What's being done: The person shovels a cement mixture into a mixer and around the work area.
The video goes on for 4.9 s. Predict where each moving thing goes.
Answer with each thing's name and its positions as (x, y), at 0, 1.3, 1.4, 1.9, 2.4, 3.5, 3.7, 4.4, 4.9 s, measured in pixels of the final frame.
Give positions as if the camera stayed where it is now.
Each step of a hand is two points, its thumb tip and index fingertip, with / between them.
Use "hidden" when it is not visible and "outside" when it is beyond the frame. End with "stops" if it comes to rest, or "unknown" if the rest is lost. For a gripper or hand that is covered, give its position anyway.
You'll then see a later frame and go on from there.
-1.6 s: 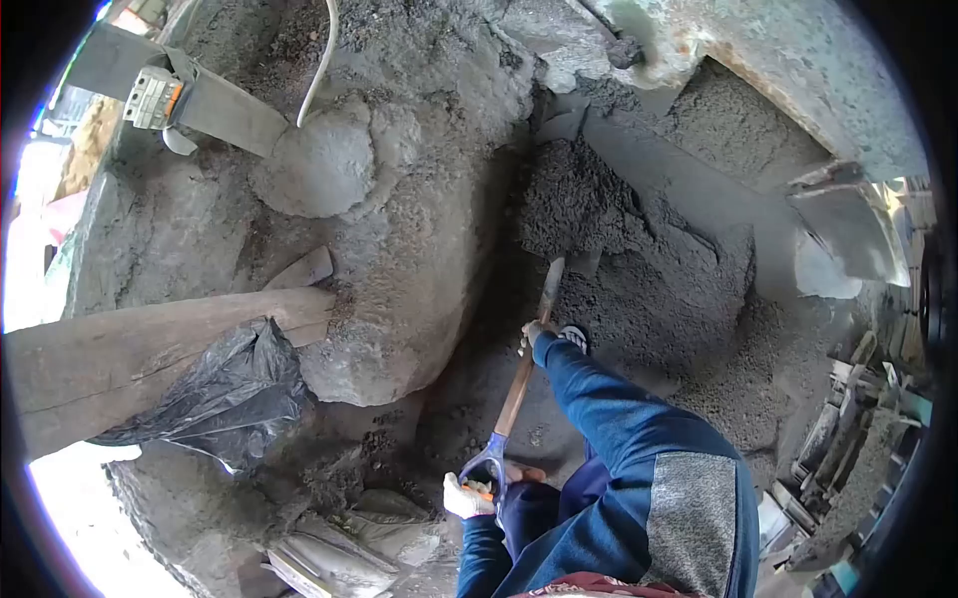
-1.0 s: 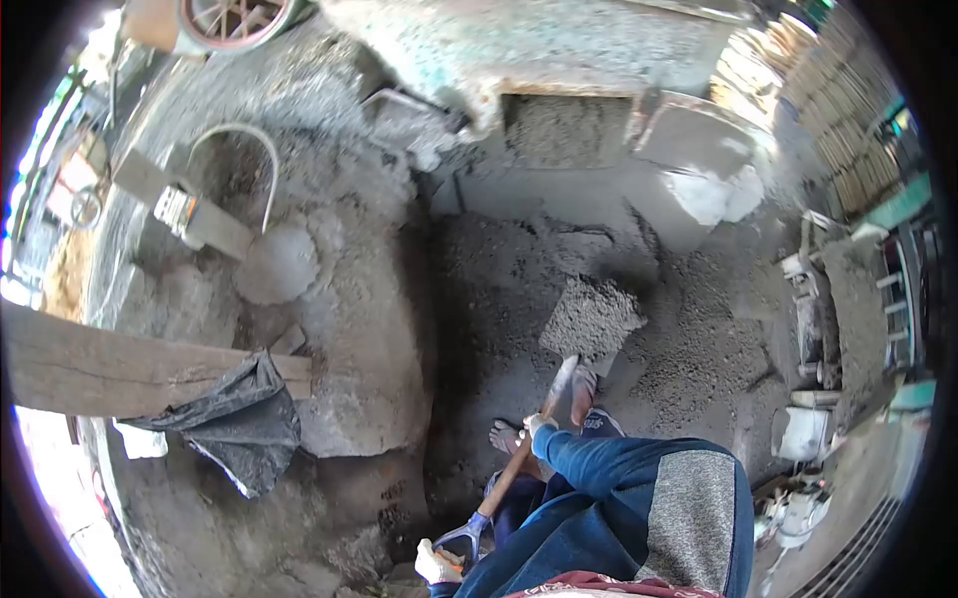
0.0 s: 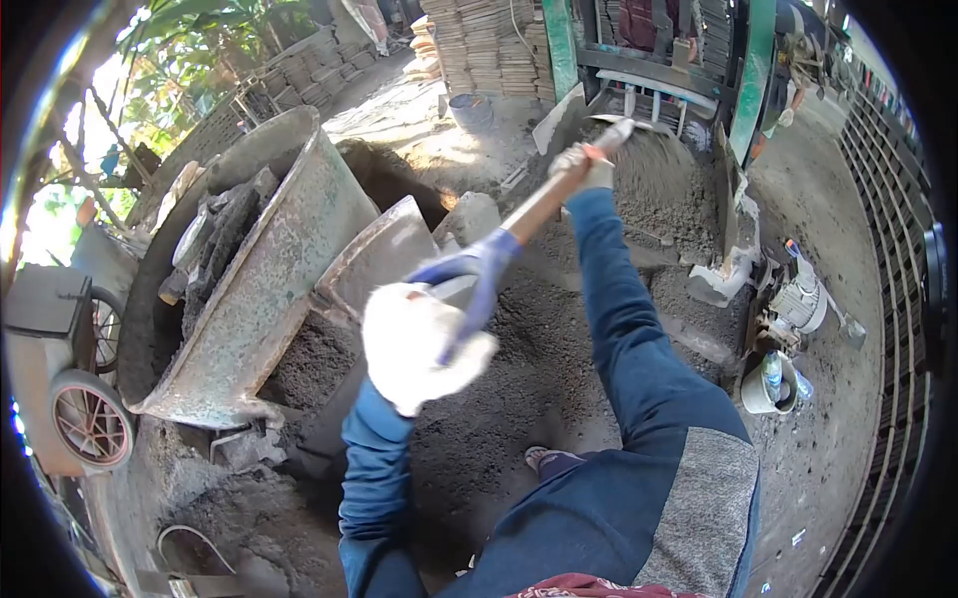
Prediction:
shovel with wooden shaft and blue D-handle: (546, 205) (654, 460) (673, 445) (670, 409) (687, 400) (543, 571) (531, 587) (527, 590) (521, 589)
clear plastic water bottle with blue label: (772, 375) (772, 375) (772, 375) (767, 373) (804, 368) (566, 493) (526, 517) (591, 429) (527, 447)
left hand: (479, 338)/(460, 322) (629, 471)/(623, 490) (651, 447)/(646, 470) (655, 395)/(657, 413) (679, 405)/(677, 425) (574, 596)/outside outside outside outside
right hand: (581, 144)/(584, 154) (730, 405)/(730, 402) (764, 395)/(769, 395) (774, 379)/(778, 369) (801, 368)/(801, 365) (548, 498)/(555, 476) (507, 515)/(512, 508) (572, 420)/(574, 407) (514, 439)/(513, 420)

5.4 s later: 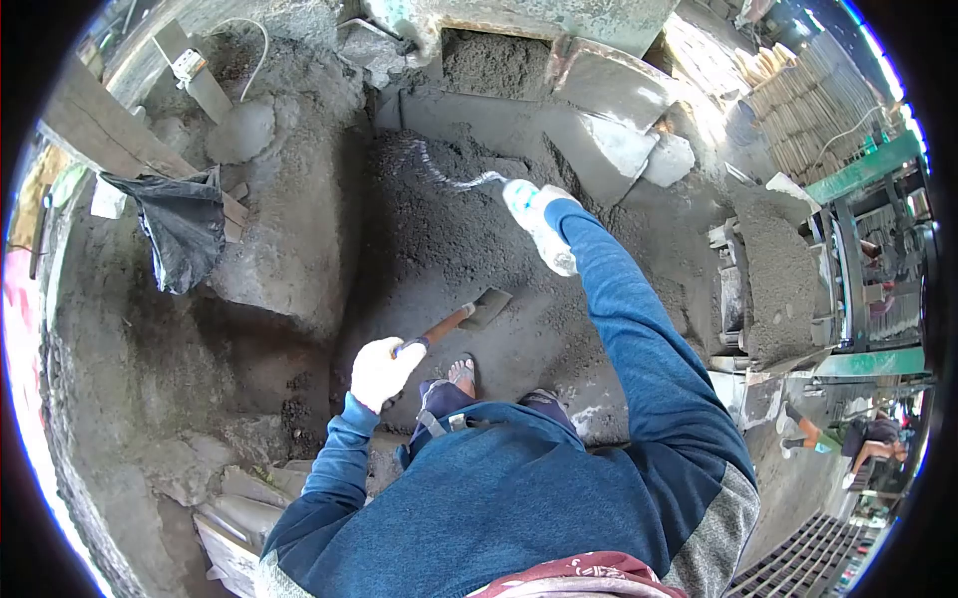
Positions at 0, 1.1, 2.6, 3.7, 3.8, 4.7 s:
shovel with wooden shaft and blue D-handle: (445, 326) (512, 297) (671, 331) (738, 314) (756, 308) (661, 369)
clear plastic water bottle with blue label: (540, 226) (642, 333) (660, 485) stops
left hand: (420, 349)/(402, 365) (502, 271)/(502, 269) (673, 339)/(669, 341) (773, 310)/(770, 311) (784, 306)/(781, 304) (716, 373)/(711, 369)
right hand: (532, 203)/(541, 206) (649, 320)/(657, 321) (660, 466)/(666, 466) (609, 401)/(602, 393) (641, 385)/(635, 377) (439, 425)/(442, 424)

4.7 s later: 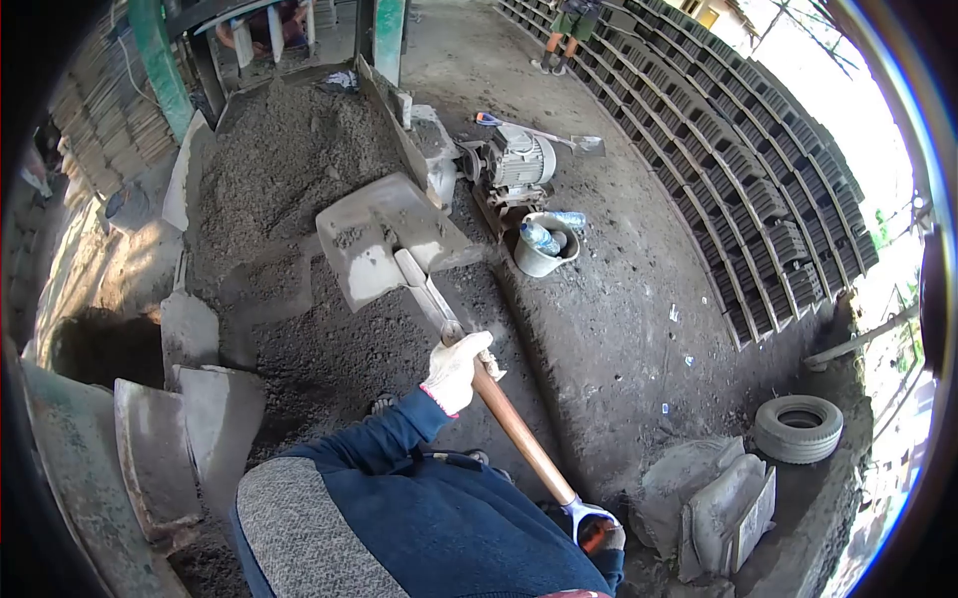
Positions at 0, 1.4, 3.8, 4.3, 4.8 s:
shovel with wooden shaft and blue D-handle: (472, 366) (375, 190) (311, 276) (379, 280) (300, 318)
left hand: (485, 334)/(481, 341) (346, 125)/(357, 145) (303, 263)/(304, 265) (391, 269)/(391, 272) (311, 319)/(307, 323)
right hand: (597, 529)/(592, 523) (508, 341)/(500, 333) (359, 298)/(360, 283) (465, 281)/(463, 283) (346, 304)/(352, 303)

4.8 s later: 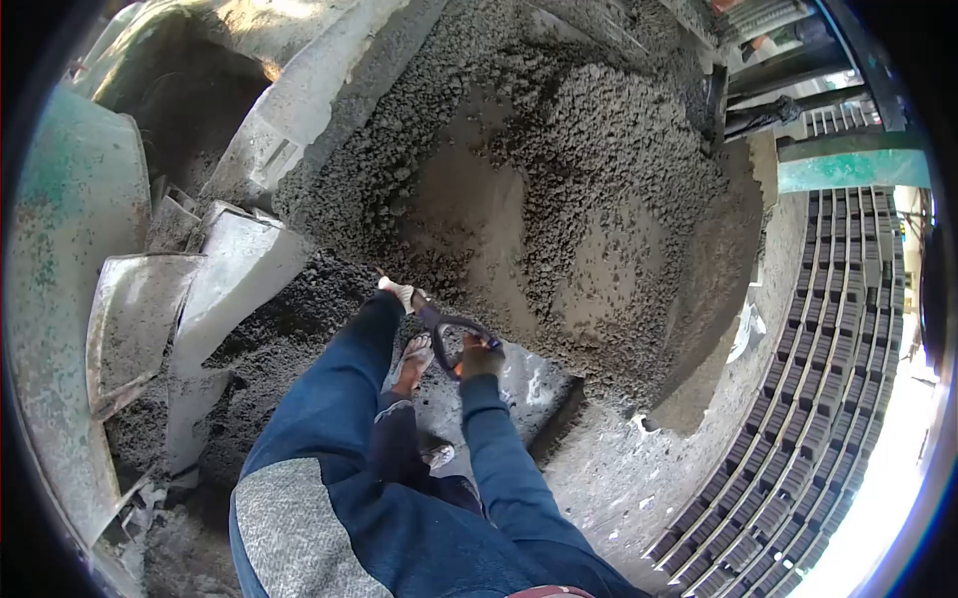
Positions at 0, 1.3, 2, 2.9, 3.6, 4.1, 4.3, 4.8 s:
shovel with wooden shaft and blue D-handle: (404, 295) (449, 511) (486, 413) (452, 417) (436, 529) (463, 504) (505, 446) (527, 411)
left hand: (415, 306)/(407, 299) (455, 523)/(451, 526) (473, 437)/(463, 448) (456, 404)/(449, 408) (456, 560)/(453, 562) (471, 523)/(467, 524) (500, 449)/(494, 452) (523, 412)/(516, 417)
right hand: (463, 341)/(470, 341) outside (463, 477)/(464, 476) (429, 504)/(429, 503) outside (432, 594)/(434, 593) (472, 536)/(473, 536) (500, 507)/(502, 505)

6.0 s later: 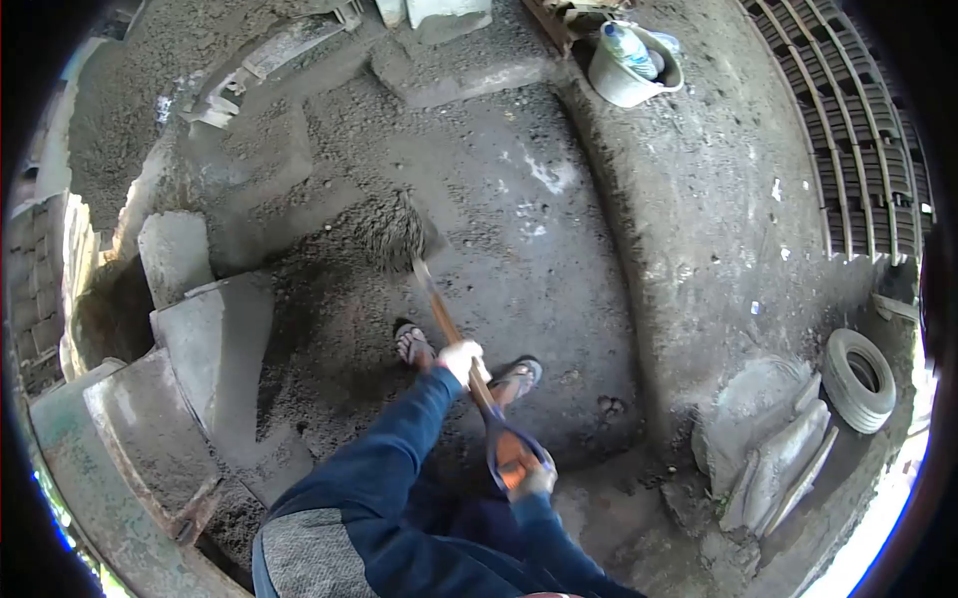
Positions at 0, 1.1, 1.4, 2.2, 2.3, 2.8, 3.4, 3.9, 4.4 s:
shovel with wooden shaft and blue D-handle: (452, 332) (392, 253) (462, 348) (451, 373) (434, 411) (373, 529) outside outside outside
left hand: (476, 346)/(479, 351) (379, 314)/(395, 329) (481, 347)/(478, 347) (497, 394)/(496, 404) (468, 413)/(470, 423) (348, 442)/(360, 449) outside (389, 574)/(388, 572) outside
right hand: (519, 455)/(526, 442) (452, 351)/(451, 352) (539, 479)/(542, 478) (645, 438)/(642, 437) (659, 426)/(659, 426) outside unknown

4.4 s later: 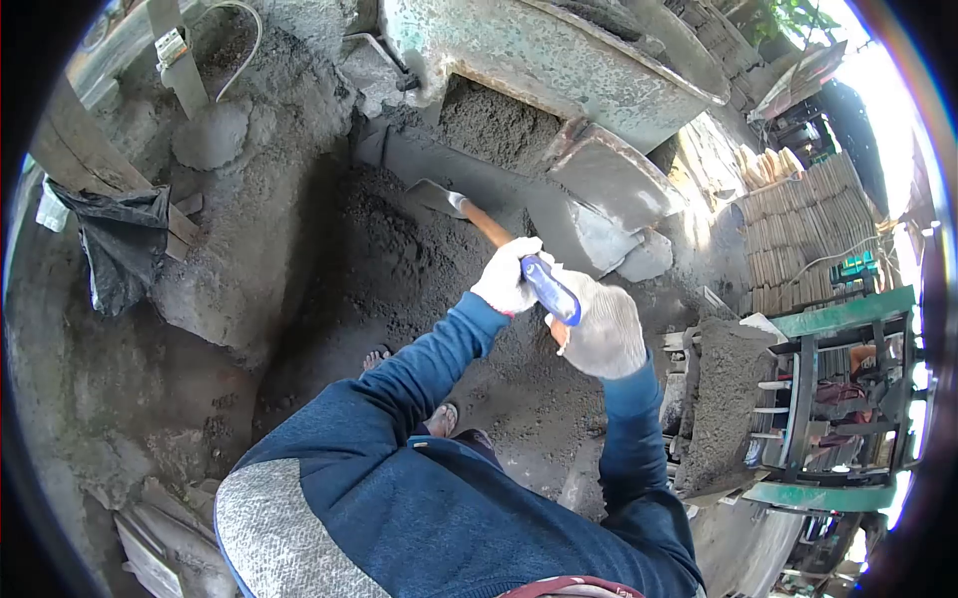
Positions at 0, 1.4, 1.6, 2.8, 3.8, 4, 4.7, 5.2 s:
shovel with wooden shaft and blue D-handle: (494, 232) (326, 340) (308, 419) (515, 329) (333, 360) (273, 405) (391, 332) (562, 324)
left hand: (538, 243)/(537, 249) (224, 434)/(242, 440) (249, 501)/(262, 505) (341, 298)/(355, 329) (219, 438)/(226, 435) (229, 427)/(240, 431) (272, 372)/(285, 391) (396, 278)/(402, 305)
right hand: (551, 314)/(552, 273) (341, 314)/(343, 317) (296, 430)/(298, 435) (529, 311)/(526, 315) (312, 359)/(313, 363) (253, 405)/(256, 407) (380, 330)/(380, 334) (569, 307)/(565, 312)

